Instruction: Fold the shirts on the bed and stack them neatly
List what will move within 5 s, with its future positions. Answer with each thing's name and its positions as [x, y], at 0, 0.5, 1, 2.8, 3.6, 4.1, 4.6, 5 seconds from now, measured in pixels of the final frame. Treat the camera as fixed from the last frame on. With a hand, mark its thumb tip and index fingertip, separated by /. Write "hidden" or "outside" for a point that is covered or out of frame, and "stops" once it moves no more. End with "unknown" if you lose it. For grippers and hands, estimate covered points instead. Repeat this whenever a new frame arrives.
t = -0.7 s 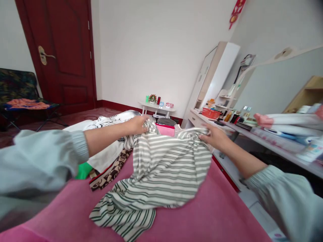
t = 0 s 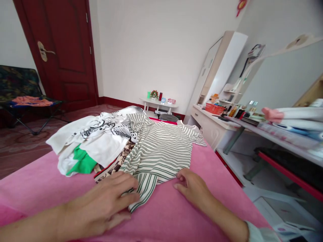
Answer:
green and white striped shirt: [159, 151] [160, 144] [160, 149] [170, 171] [170, 158] [169, 158] [170, 165] [170, 164]
left hand: [129, 209]/[142, 199] [130, 179]/[138, 181] [124, 151]/[121, 151] [170, 152]/[169, 143] [171, 150]/[168, 142] [172, 151]/[170, 144] [172, 152]/[170, 145] unknown
right hand: [179, 184]/[178, 180] [164, 167]/[159, 165] [189, 163]/[184, 164] unknown

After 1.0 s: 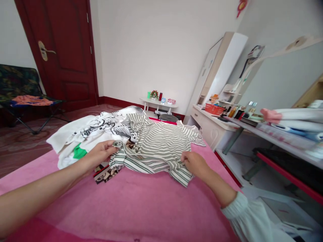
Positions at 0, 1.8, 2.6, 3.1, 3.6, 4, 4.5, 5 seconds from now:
green and white striped shirt: [159, 148] [170, 170] [169, 158] [169, 157] [169, 164] [169, 164] [168, 163] [166, 156]
left hand: [123, 150]/[120, 150] [169, 151]/[168, 143] [170, 150]/[167, 142] [171, 150]/[169, 144] [171, 151]/[169, 144] unknown

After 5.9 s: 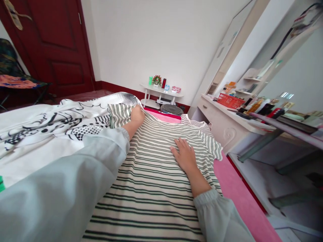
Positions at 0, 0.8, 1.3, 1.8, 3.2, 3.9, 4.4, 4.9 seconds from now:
green and white striped shirt: [156, 165] [163, 166] [164, 163] [165, 163] [144, 192] [141, 178] [154, 180] [170, 168]
left hand: [142, 113]/[141, 110] [167, 141]/[165, 132] [167, 140]/[165, 132] unknown
right hand: [172, 147]/[175, 140] [174, 147]/[176, 140] [187, 130]/[191, 121] [182, 128]/[188, 122] [171, 176]/[166, 173] [112, 128]/[123, 124] [147, 113]/[147, 111] [166, 132]/[168, 125]

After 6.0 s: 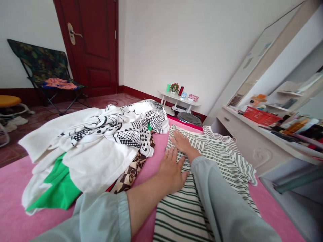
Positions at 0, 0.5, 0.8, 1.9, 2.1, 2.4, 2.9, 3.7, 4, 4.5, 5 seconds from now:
green and white striped shirt: [194, 178] [196, 178] [196, 177] [214, 231] outside outside outside outside [209, 241] [197, 195] [197, 187]
right hand: [170, 137]/[172, 131] [192, 138]/[196, 137] [197, 140]/[199, 141] [216, 241]/[201, 211] outside unknown

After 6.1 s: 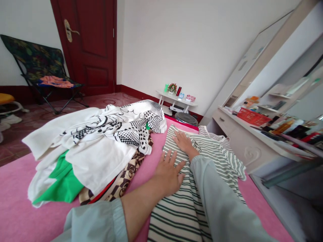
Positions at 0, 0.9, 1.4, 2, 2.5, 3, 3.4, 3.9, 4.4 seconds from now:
green and white striped shirt: [191, 178] [198, 188] [200, 190] [195, 212] [203, 229] [196, 208] [188, 193] [191, 188] [190, 191]
left hand: [188, 174]/[186, 161] [187, 175]/[186, 161] [187, 175]/[186, 161] [182, 173]/[183, 159] [183, 173]/[184, 163] [183, 173]/[184, 163] [192, 154]/[180, 135] [188, 134]/[186, 135] [182, 145]/[182, 136]
right hand: [174, 137]/[176, 131] [237, 170]/[243, 177] [242, 159]/[243, 162] outside/[251, 217] outside [216, 237]/[204, 218] outside/[198, 235] [222, 238]/[215, 233] outside/[186, 230]

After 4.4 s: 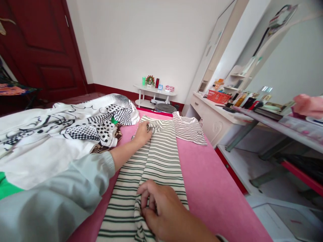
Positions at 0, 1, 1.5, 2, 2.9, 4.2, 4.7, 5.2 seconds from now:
green and white striped shirt: [152, 168] [149, 178] [151, 166] [153, 162] [151, 163] [141, 188] [140, 194] [130, 201]
left hand: [150, 132]/[149, 123] outside [151, 124]/[146, 123] [150, 121]/[146, 117] [159, 134]/[157, 126] outside outside [92, 201]/[96, 208]
right hand: [150, 214]/[137, 198] [141, 210]/[138, 178] [139, 211]/[136, 179] [138, 209]/[137, 177] [138, 209]/[137, 178] outside outside [178, 208]/[173, 204]

